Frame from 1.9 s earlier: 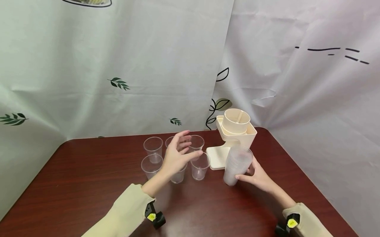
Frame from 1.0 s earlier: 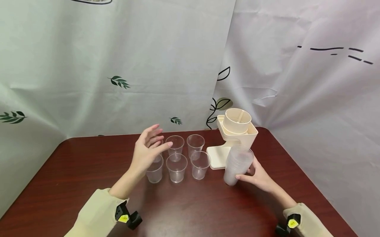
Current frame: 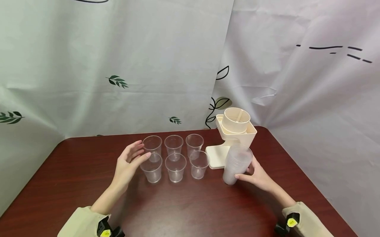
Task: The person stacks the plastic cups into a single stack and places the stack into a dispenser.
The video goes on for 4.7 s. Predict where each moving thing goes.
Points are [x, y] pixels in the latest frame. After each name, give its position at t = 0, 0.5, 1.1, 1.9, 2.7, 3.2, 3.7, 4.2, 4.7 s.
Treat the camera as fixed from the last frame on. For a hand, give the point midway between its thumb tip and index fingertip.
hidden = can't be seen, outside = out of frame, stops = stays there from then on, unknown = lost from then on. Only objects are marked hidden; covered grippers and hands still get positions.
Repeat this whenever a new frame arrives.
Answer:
clear plastic cup: [152, 169] [152, 169] [152, 169] [152, 169] [152, 168] [151, 170] [149, 167] [150, 164] [151, 159]
left hand: [141, 149] [140, 155] [146, 165] [149, 168] [150, 170] [148, 170] [145, 167] [148, 164] [149, 160]

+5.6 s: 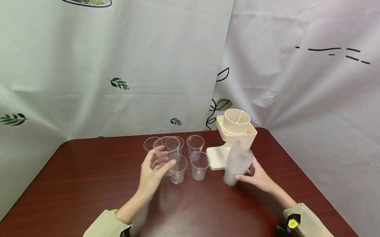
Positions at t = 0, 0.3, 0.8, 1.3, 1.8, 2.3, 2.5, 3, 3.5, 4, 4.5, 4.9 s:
clear plastic cup: [167, 154] [177, 154] [187, 152] [199, 151] [207, 149] [213, 145] [217, 143] [224, 140] [231, 138] [236, 138] [240, 140] [241, 143]
left hand: [166, 156] [175, 155] [184, 153] [196, 153] [205, 150] [209, 146] [213, 144] [220, 141] [226, 138] [231, 137] [237, 139] [237, 142]

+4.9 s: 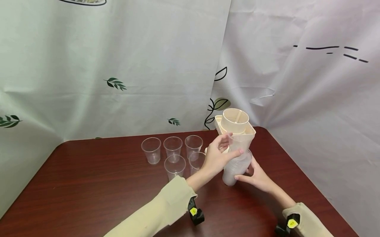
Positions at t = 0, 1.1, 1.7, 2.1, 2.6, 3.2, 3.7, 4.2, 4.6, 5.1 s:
clear plastic cup: [240, 143] [241, 154] [240, 158] stops
left hand: [236, 142] [237, 152] [238, 152] [238, 153] [238, 152] [234, 152] [224, 150] [204, 147] [188, 141] [169, 144]

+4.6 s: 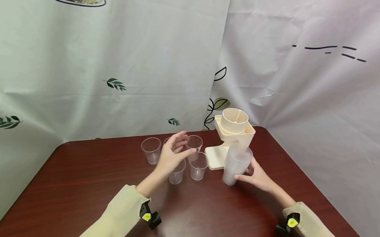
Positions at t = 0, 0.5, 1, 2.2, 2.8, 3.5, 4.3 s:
left hand: [188, 141] [169, 144] [152, 149] [138, 151] [142, 150] [147, 149] [149, 150]

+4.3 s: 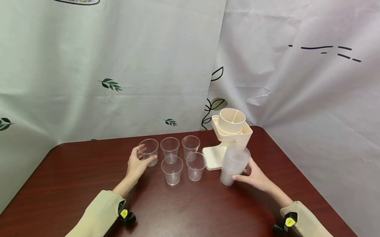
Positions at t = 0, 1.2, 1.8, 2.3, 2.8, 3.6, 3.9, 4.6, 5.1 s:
clear plastic cup: [150, 152] [141, 146] [148, 142] [155, 139] [165, 136] [180, 134] [188, 135] [202, 134] [212, 134]
left hand: [145, 152] [137, 144] [142, 140] [149, 138] [160, 136] [177, 133] [184, 133] [199, 133] [209, 132]

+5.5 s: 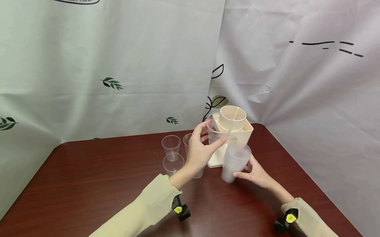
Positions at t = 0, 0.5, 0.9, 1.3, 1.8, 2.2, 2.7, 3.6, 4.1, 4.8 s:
clear plastic cup: [218, 131] [227, 131] [234, 132] [238, 135] [239, 137] [239, 143] [240, 150] [239, 155] stops
left hand: [216, 130] [224, 128] [231, 130] [235, 132] [236, 135] [236, 141] [237, 145] [237, 148] stops

